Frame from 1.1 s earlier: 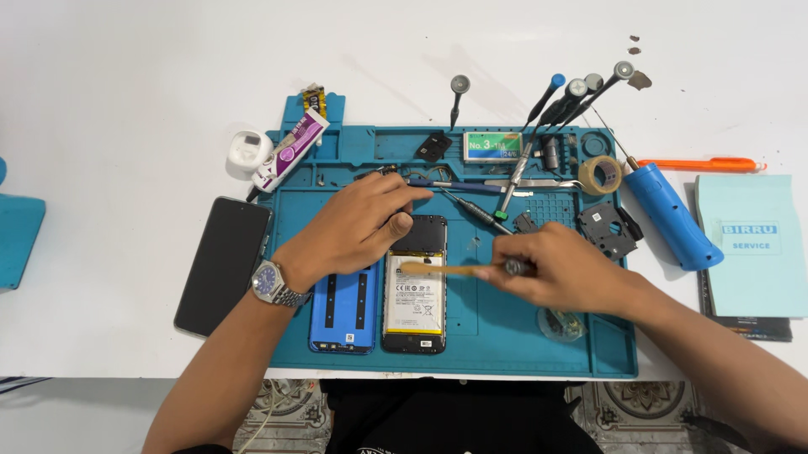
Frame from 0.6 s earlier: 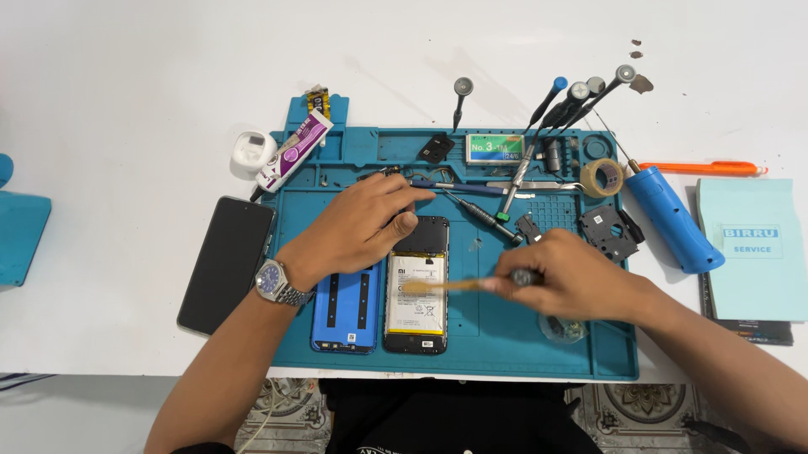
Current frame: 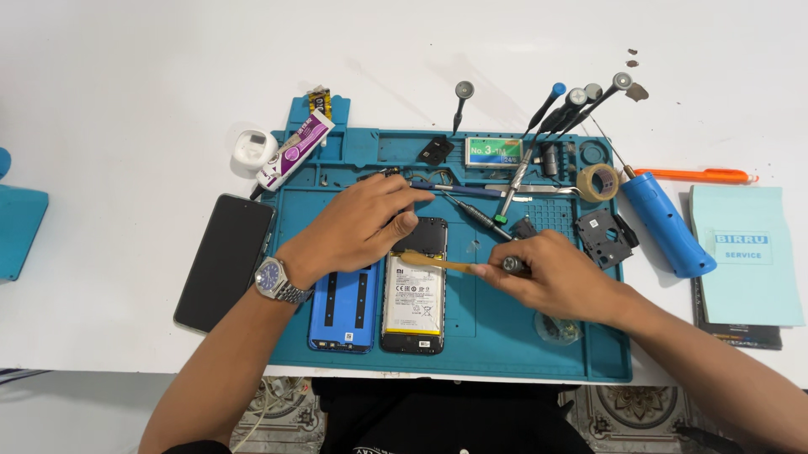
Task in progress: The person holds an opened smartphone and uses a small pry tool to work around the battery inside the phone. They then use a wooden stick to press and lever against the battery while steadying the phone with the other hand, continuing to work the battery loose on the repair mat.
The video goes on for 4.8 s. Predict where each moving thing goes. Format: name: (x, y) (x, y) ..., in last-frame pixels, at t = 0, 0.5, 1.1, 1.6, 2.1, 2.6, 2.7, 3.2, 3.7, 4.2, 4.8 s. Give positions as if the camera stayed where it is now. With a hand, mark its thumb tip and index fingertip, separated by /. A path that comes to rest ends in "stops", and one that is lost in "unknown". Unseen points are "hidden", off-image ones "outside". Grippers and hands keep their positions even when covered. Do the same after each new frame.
wooden brush stick: (452, 266) (462, 265) (465, 258) (467, 255) (461, 258) (457, 257) (454, 259) (458, 260) (467, 260) (468, 263) (470, 281)
dark screwdriver with round metal cap: (514, 265) (523, 258) (527, 248) (533, 245) (525, 252) (520, 259) (516, 264) (522, 268) (535, 265) (535, 269) (538, 280)
left hand: (423, 218)/(427, 199) (408, 247)/(430, 215) (404, 263)/(432, 216) (403, 260)/(432, 216) (403, 269)/(431, 216) (403, 299)/(430, 216) (405, 299)/(431, 216) (416, 227)/(431, 211) stops
right hand: (480, 274)/(494, 285) (489, 273)/(500, 281) (493, 262)/(519, 284) (493, 262)/(513, 277) (491, 266)/(503, 275) (487, 268)/(498, 276) (485, 269)/(497, 276) (492, 277)/(480, 253) (510, 284)/(472, 267) (507, 288)/(469, 268) (509, 299)/(468, 277)

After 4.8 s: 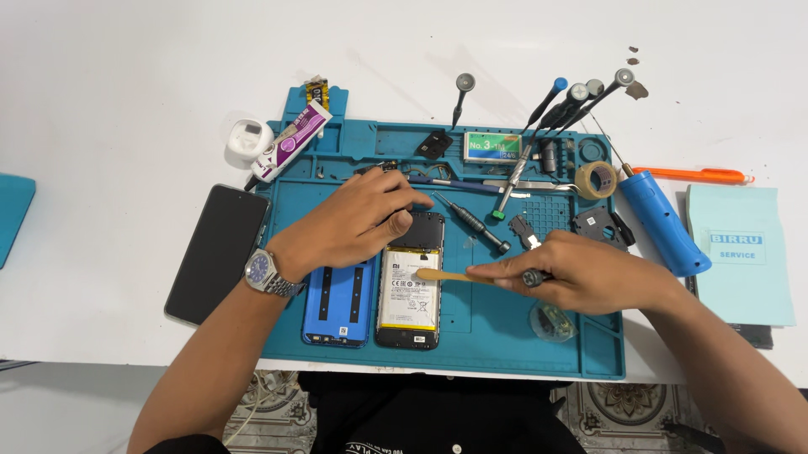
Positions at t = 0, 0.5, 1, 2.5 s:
wooden brush stick: (466, 277) (440, 265) (433, 298) (446, 293)
dark screwdriver with round metal cap: (534, 277) (500, 285) (499, 299) (509, 285)
right hand: (504, 296)/(464, 273) (494, 296)/(439, 262) (469, 309)/(444, 293) (480, 298)/(477, 292)

